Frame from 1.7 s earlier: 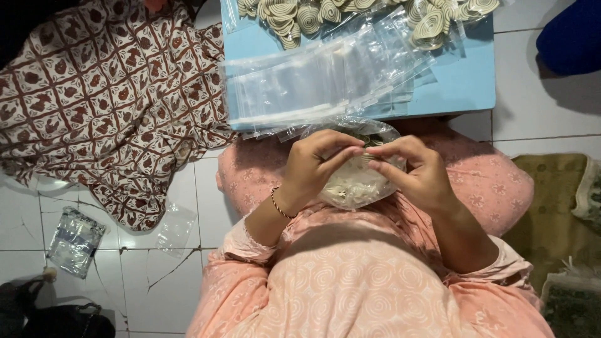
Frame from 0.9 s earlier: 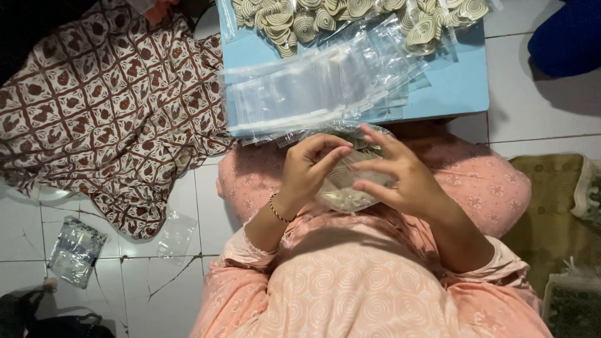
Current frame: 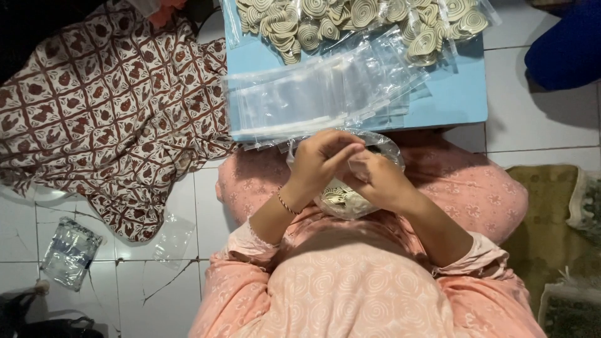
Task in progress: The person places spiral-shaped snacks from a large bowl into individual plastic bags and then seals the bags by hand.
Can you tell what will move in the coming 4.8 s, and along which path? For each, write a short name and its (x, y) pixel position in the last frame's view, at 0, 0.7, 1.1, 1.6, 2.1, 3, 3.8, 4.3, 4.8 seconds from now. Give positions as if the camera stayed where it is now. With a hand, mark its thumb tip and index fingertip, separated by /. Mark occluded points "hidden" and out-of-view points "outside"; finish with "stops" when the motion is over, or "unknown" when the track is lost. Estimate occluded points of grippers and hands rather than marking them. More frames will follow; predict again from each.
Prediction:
small clear plastic bag: (346, 169) (333, 86) (333, 79) (330, 73) (328, 73) (327, 78) stops
spiral snack chip: hidden hidden hidden hidden (379, 54) (357, 64) (366, 52) (350, 61) (340, 74)
left hand: (360, 146)/(361, 142) (339, 48)/(336, 57) (339, 44)/(339, 48) (339, 38)/(343, 41) (336, 34)/(343, 38) (340, 38)/(344, 36) (343, 43)/(342, 42) (336, 34)/(343, 43) (336, 38)/(344, 45)
right hand: (338, 178)/(339, 177) (354, 183)/(347, 164) (347, 175)/(345, 167) (347, 168)/(331, 152) (386, 49)/(380, 42) (353, 58)/(348, 57) (351, 65)/(350, 56) (346, 74)/(345, 54) (344, 72)/(342, 43)

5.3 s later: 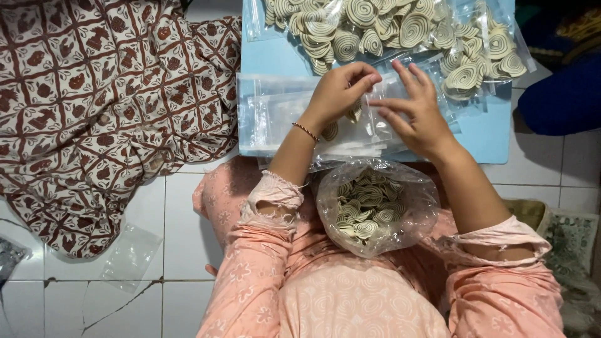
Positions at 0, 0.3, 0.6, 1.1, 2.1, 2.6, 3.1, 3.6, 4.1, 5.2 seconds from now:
small clear plastic bag: (355, 118) (360, 118) (409, 123) (433, 124) (418, 132) (442, 137) (453, 134) (441, 163) (451, 174) (427, 156)
spiral snack chip: (330, 131) (331, 134) (354, 134) (413, 135) hidden hidden (422, 123) (407, 160) (411, 167) (385, 160)
spiral snack chip: (354, 114) (356, 116) (377, 122) (428, 137) hidden hidden (439, 132) (424, 164) (429, 168) (402, 160)
left hand: (378, 79)/(379, 82) (385, 79)/(388, 80) (434, 95)/(436, 90) (435, 95)/(440, 81) (432, 107)/(435, 95) (451, 112)/(453, 98) (370, 146)/(362, 114) (380, 154)/(364, 149) (379, 169)/(371, 157) (355, 166)/(346, 168)
right hand: (380, 110)/(369, 101) (401, 123)/(390, 114) (446, 113)/(430, 108) (433, 127)/(461, 111) (409, 111)/(424, 99) (446, 106)/(460, 85) (574, 130)/(570, 121) (541, 156)/(543, 153) (557, 168)/(559, 169) (509, 152)/(515, 135)

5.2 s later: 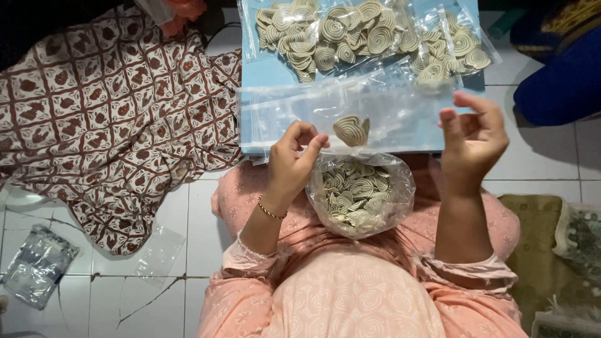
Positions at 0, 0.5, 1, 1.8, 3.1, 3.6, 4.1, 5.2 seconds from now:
small clear plastic bag: (383, 122) (363, 118) (359, 121) (368, 128) (352, 112) (357, 112) (358, 109) (353, 113)
spiral snack chip: (349, 130) (339, 123) (333, 129) (321, 125) (299, 120) (300, 121) hidden (302, 112)
spiral snack chip: (363, 128) (351, 122) (346, 129) hidden hidden hidden hidden hidden
left hand: (325, 136)/(319, 140) (320, 133)/(315, 137) (310, 132)/(308, 132) (384, 167)/(385, 92) (376, 142)/(362, 83) (378, 146)/(367, 80) (378, 142)/(370, 73) (377, 144)/(376, 75)
right hand: (448, 110)/(459, 99) (405, 115)/(420, 105) (421, 116)/(416, 116) (391, 129)/(392, 129) (351, 203)/(352, 198) (354, 193)/(352, 200) (346, 198)/(352, 196) (375, 107)/(377, 103)

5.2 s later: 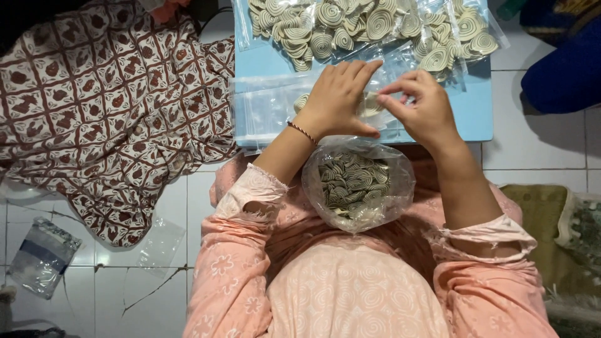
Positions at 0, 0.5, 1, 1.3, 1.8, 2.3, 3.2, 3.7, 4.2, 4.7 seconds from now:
small clear plastic bag: (355, 103) (346, 92) (348, 92) (347, 95) (347, 97) (349, 101) (350, 99) (346, 96) (343, 94) (341, 91)
spiral snack chip: (302, 103) (327, 85) (326, 87) (324, 88) (327, 80) (327, 78) (332, 81) (325, 78) (320, 74) (318, 70)
spiral snack chip: (370, 103) (369, 92) (363, 95) (359, 100) (355, 94) (347, 102) (348, 105) (339, 105) (334, 102) (316, 91)
left hand: (380, 136)/(380, 63) (329, 77)/(282, 34) (310, 87)/(298, 78) (323, 97)/(300, 90) (332, 100)/(315, 86) (323, 94)/(321, 93) (330, 100)/(329, 95) (330, 97)/(333, 92) (330, 97)/(333, 91) (335, 100)/(338, 94)
right hand: (379, 98)/(381, 93) (386, 91)/(384, 91) (376, 103)/(389, 99) (375, 97)/(382, 97) (368, 112)/(374, 91) (361, 116)/(363, 100) (360, 111)/(363, 96) (356, 106)/(358, 97) (356, 108)/(354, 101) (358, 116)/(336, 103)

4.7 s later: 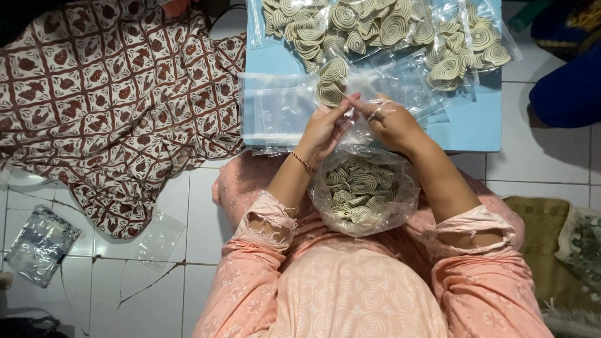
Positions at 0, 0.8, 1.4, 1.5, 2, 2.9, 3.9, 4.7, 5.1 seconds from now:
small clear plastic bag: (355, 94) (357, 95) (362, 98) (363, 97) (363, 98) (363, 97) (367, 98) stops
spiral snack chip: hidden hidden hidden hidden hidden hidden (365, 194) (404, 119) (405, 118)
left hand: (348, 103)/(351, 96) (342, 96)/(350, 93) (333, 93)/(347, 93) (335, 94)/(347, 93) (335, 94)/(347, 94) (337, 97)/(349, 96) (353, 114)/(356, 93) stops
right hand: (371, 119)/(349, 106) (361, 196)/(358, 195) (347, 204)/(350, 195) (350, 200)/(351, 189) (353, 197)/(352, 185) (352, 196)/(355, 195) (377, 204)/(377, 199) (416, 113)/(415, 117) (418, 112)/(417, 116)

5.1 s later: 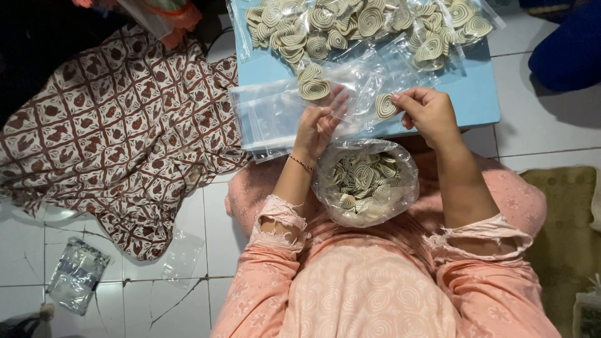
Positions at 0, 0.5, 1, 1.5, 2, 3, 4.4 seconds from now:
small clear plastic bag: (347, 94) (345, 94) (343, 96) (337, 95) (336, 95) (333, 97) (333, 100)
spiral snack chip: (310, 74) (306, 74) (305, 74) (303, 74) (303, 73) (298, 87) (297, 86)
spiral snack chip: (315, 89) (312, 90) (312, 92) (311, 92) (312, 91) (309, 102) (304, 101)
spiral snack chip: (385, 105) (380, 102) (358, 98) (334, 96) (334, 93) (335, 90) (320, 90)
left hand: (330, 110)/(337, 89) (334, 111)/(335, 87) (336, 112)/(339, 91) (340, 108)/(337, 104) (334, 105)/(338, 103) (323, 101)/(334, 96) (324, 101)/(337, 98)
right hand: (396, 97)/(396, 102) (390, 94)/(389, 98) (368, 109)/(368, 93) (359, 109)/(361, 94) (350, 104)/(352, 98) (344, 97)/(357, 98) (373, 98)/(368, 84)

